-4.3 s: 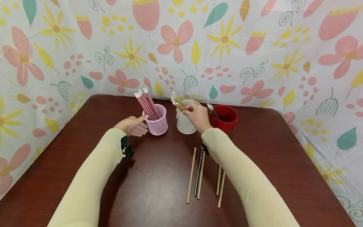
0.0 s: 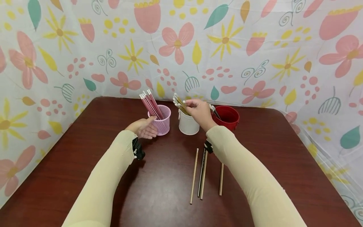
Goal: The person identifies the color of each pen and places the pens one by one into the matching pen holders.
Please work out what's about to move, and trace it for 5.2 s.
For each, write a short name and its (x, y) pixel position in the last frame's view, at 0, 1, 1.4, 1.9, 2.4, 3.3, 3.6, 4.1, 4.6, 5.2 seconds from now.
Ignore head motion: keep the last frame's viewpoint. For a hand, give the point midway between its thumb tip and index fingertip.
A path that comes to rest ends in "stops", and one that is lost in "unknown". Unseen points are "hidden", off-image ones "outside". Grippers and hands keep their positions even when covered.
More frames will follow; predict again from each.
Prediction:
gold pencil with white eraser: (222, 171) (222, 171) (222, 171) (222, 170) (223, 171) (213, 107) (211, 93) (193, 94) (190, 108) (184, 109)
right hand: (191, 106) (218, 129) (228, 157) (229, 160) (226, 156) (219, 100) (213, 81) (195, 84) (194, 105) (192, 113)

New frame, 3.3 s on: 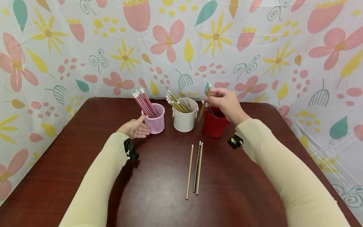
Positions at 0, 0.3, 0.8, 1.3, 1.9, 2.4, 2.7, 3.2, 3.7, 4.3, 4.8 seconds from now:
gold pencil with white eraser: (205, 103) (201, 88) (184, 90) (183, 105) (177, 107) hidden hidden hidden hidden hidden hidden
gold pencil with white eraser: (200, 168) (200, 168) (200, 168) (200, 168) (200, 168) (200, 168) (200, 168) (198, 168) (197, 169) (197, 144) (199, 130)
right hand: (211, 95) (205, 77) (186, 80) (187, 102) (186, 110) (195, 115) (204, 141) (206, 155) (202, 154) (197, 129) (200, 115)

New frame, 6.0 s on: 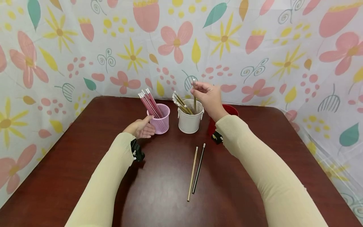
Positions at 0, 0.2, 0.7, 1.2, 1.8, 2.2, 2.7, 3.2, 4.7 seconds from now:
gold pencil with white eraser: (195, 98) (194, 101) (185, 108) (184, 107) hidden hidden hidden hidden hidden
gold pencil with white eraser: (192, 174) (192, 174) (192, 174) (192, 174) (192, 174) (192, 174) (190, 174) (189, 162) (202, 87)
right hand: (197, 88) (197, 93) (193, 108) (193, 112) (200, 112) (203, 148) (198, 157) (194, 146) (205, 83)

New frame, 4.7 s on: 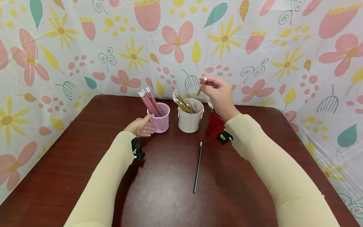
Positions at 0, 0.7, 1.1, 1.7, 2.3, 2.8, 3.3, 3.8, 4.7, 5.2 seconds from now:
gold pencil with white eraser: (202, 86) (195, 91) (192, 103) (189, 108) (191, 108) (195, 110) (198, 111) stops
black pencil with white eraser: (197, 167) (197, 167) (197, 167) (197, 167) (197, 167) (197, 167) (197, 167) (198, 167) (206, 161) (209, 133)
right hand: (205, 83) (200, 81) (196, 97) (194, 104) (197, 105) (202, 107) (206, 112) (208, 148) (207, 153) (211, 124)

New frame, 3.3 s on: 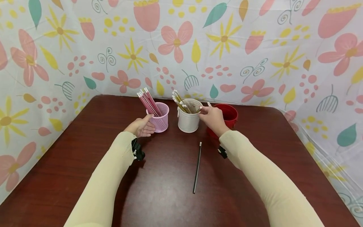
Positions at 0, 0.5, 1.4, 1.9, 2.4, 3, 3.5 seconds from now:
black pencil with white eraser: (197, 167) (198, 167) (206, 161) (208, 133) (230, 96) (224, 109) (219, 113)
right hand: (205, 112) (208, 148) (206, 153) (210, 124) (235, 89) (229, 106) (225, 114)

